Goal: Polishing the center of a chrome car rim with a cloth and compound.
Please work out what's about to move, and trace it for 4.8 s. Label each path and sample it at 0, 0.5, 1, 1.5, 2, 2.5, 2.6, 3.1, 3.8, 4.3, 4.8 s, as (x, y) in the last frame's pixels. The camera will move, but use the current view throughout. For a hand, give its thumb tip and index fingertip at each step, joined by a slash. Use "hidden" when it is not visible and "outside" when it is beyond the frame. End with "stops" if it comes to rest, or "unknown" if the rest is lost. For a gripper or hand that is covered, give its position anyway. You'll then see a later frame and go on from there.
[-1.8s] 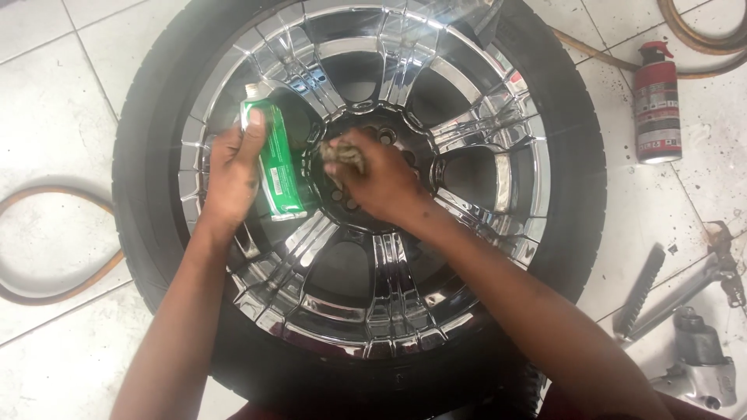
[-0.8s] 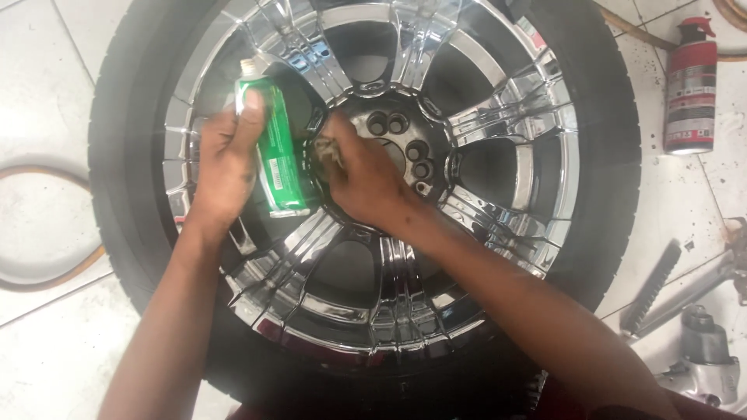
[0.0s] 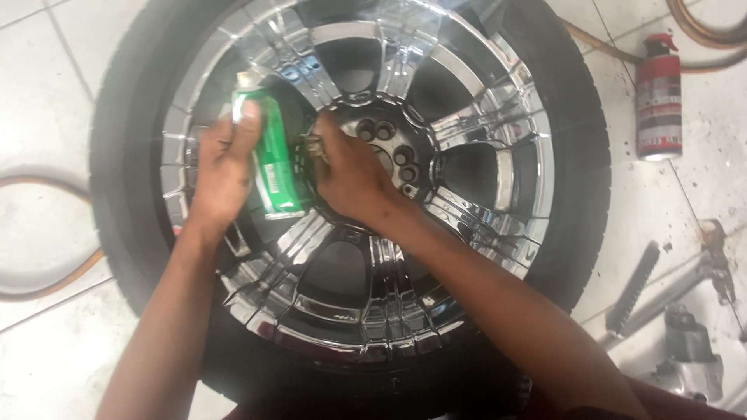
green polishing compound tube: (267, 148) (276, 166) (285, 159) (290, 163) (289, 164) (290, 168) (289, 170) (290, 171) (288, 175) (272, 165) (248, 152)
dirty beige polishing cloth: (313, 148) (347, 127) (350, 136) (341, 149) (340, 155) (340, 155) (340, 155) (341, 155) (347, 157) (351, 160) (308, 169)
left hand: (251, 108)/(280, 128) (289, 159)/(295, 142) (305, 167)/(305, 123) (306, 172)/(308, 137) (301, 168)/(309, 148) (301, 165)/(311, 161) (301, 163)/(315, 169) (298, 160)/(305, 180) (298, 161)/(305, 185) (282, 146)/(304, 128) (255, 127)/(276, 128)
right hand: (317, 155)/(317, 130) (338, 124)/(329, 110) (347, 139)/(329, 110) (335, 151)/(297, 96) (336, 159)/(298, 102) (336, 157)/(298, 104) (334, 156)/(297, 104) (337, 158)/(300, 103) (343, 159)/(303, 106) (362, 141)/(338, 91) (319, 141)/(322, 146)

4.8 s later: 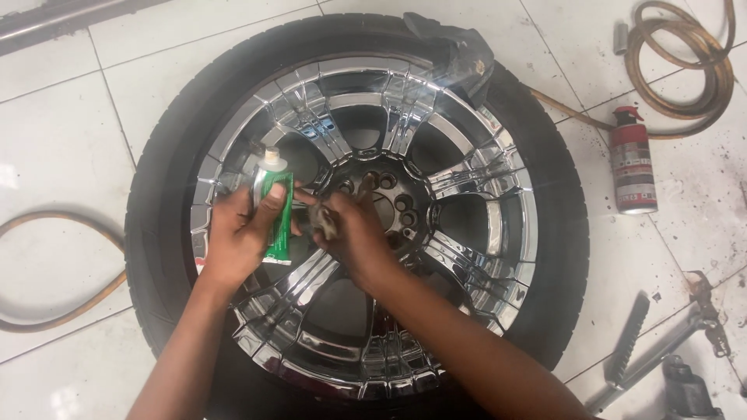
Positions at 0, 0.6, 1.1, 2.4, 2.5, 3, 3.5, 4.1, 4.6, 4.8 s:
green polishing compound tube: (274, 208) (263, 205) (237, 193) (244, 198) (244, 197) (249, 201) (284, 224) (315, 237) (314, 247) (315, 250)
dirty beige polishing cloth: (323, 220) (310, 207) (344, 214) (311, 243) (314, 239) (325, 236) hidden hidden hidden hidden
left hand: (283, 188)/(299, 186) (270, 184)/(289, 182) (235, 172)/(255, 166) (247, 175)/(268, 173) (245, 175)/(266, 173) (253, 179)/(274, 177) (289, 196)/(312, 201) (316, 206)/(308, 233) (318, 218)/(309, 236) (321, 223)/(321, 219)
right hand: (335, 197)/(336, 200) (311, 176)/(303, 199) (345, 191)/(344, 189) (303, 213)/(305, 212) (312, 212)/(319, 194) (317, 213)/(318, 225) (377, 224)/(356, 176) (404, 218)/(347, 193) (405, 245)/(356, 213) (400, 230)/(351, 186)

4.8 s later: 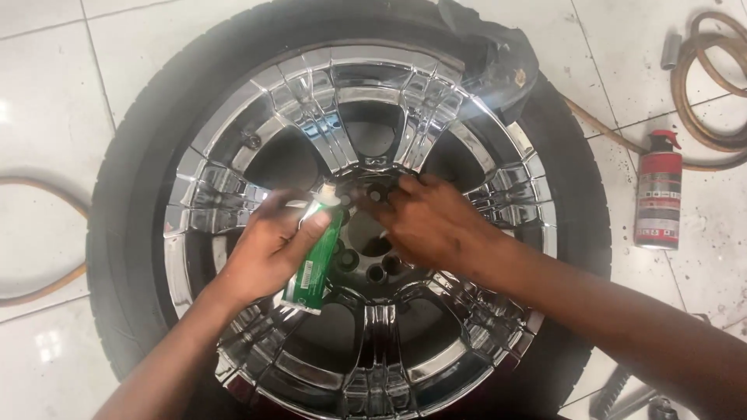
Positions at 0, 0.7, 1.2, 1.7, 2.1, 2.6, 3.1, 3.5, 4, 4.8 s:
green polishing compound tube: (313, 251) (317, 222) (313, 220) (313, 225) (313, 218) (303, 208) (299, 208) (309, 203) (315, 191) (319, 190)
dirty beige polishing cloth: hidden hidden hidden hidden hidden hidden hidden (366, 180) (353, 198) (384, 178)
left hand: (324, 222)/(321, 217) (324, 189)/(320, 205) (320, 189)/(319, 203) (319, 192)/(322, 204) (317, 186)/(329, 193) (296, 168)/(291, 208) (294, 169)/(293, 208) (307, 169)/(299, 207) (311, 156)/(306, 183) (314, 159)/(300, 192)
right hand: (401, 237)/(356, 185) (441, 209)/(403, 157) (431, 204)/(404, 150) (408, 207)/(368, 161) (404, 210)/(354, 170) (399, 213)/(364, 162) (388, 221)/(355, 166) (358, 188)/(376, 167) (357, 200)/(358, 180) (387, 189)/(407, 170)

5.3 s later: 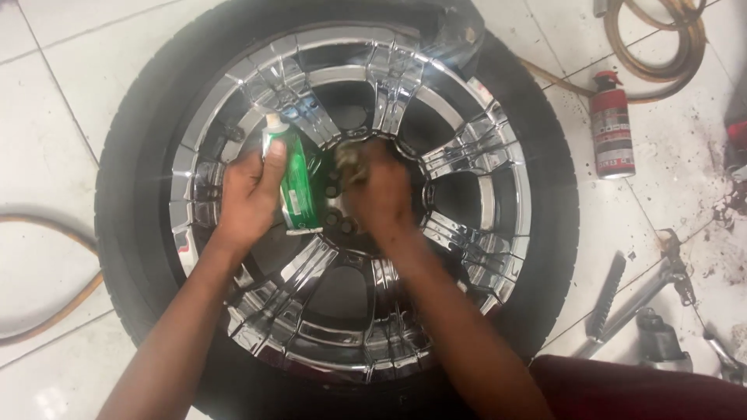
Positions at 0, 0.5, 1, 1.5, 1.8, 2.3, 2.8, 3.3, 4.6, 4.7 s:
dirty beige polishing cloth: (349, 162) (328, 178) (356, 148) (348, 159) (337, 161) (357, 152) (353, 152) (381, 136) hidden hidden
right hand: (346, 156)/(352, 149) (323, 183)/(326, 165) (351, 147)/(365, 144) (344, 158)/(359, 146) (328, 163)/(340, 149) (356, 154)/(370, 139) (355, 157)/(367, 141) (381, 145)/(387, 117) (375, 179)/(339, 163) (366, 180)/(342, 165)

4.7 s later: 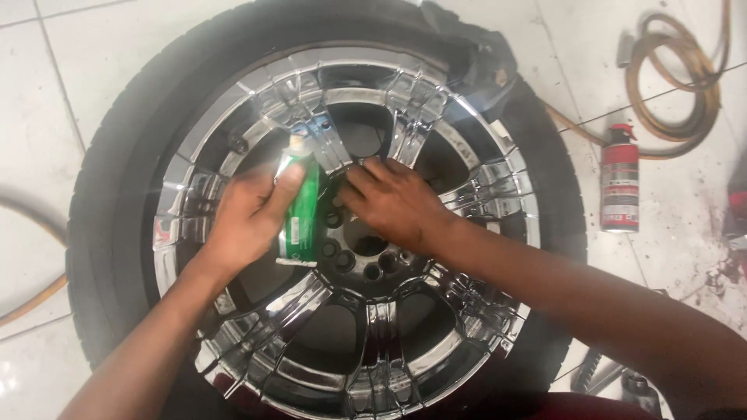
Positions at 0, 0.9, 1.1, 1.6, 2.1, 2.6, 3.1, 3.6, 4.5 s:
right hand: (371, 208)/(348, 189) (385, 198)/(358, 172) (393, 197)/(368, 161) (403, 198)/(387, 174) (394, 188)/(378, 166) (357, 212)/(343, 189) (351, 199)/(335, 185) (365, 194)/(340, 171) (368, 187)/(374, 184)

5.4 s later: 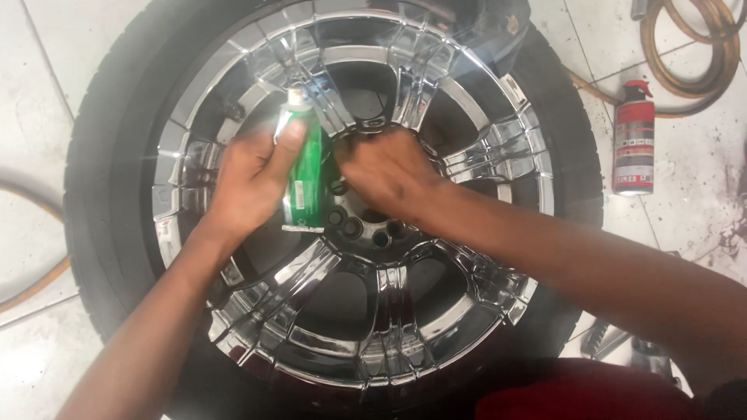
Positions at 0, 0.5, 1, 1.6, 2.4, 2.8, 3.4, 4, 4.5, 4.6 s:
green polishing compound tube: (301, 165) (300, 162) (295, 160) (296, 165) (299, 160) (299, 159) (298, 162) (297, 161) (329, 175) (327, 175)
dirty beige polishing cloth: hidden hidden hidden (390, 152) (376, 147) (379, 147) (376, 148) (372, 148) (379, 174) (390, 190)
left hand: (299, 127)/(289, 160) (297, 125)/(288, 156) (295, 123)/(292, 156) (296, 131)/(284, 157) (297, 125)/(281, 161) (296, 124)/(281, 158) (296, 127)/(287, 152) (293, 130)/(283, 162) (343, 179)/(345, 142) (340, 177)/(345, 144)
right hand: (358, 169)/(355, 160) (377, 167)/(370, 143) (377, 160)/(389, 171) (388, 148)/(393, 87) (378, 149)/(376, 112) (378, 147)/(378, 114) (378, 150)/(378, 111) (374, 150)/(366, 106) (403, 137)/(379, 98) (401, 159)/(378, 114)

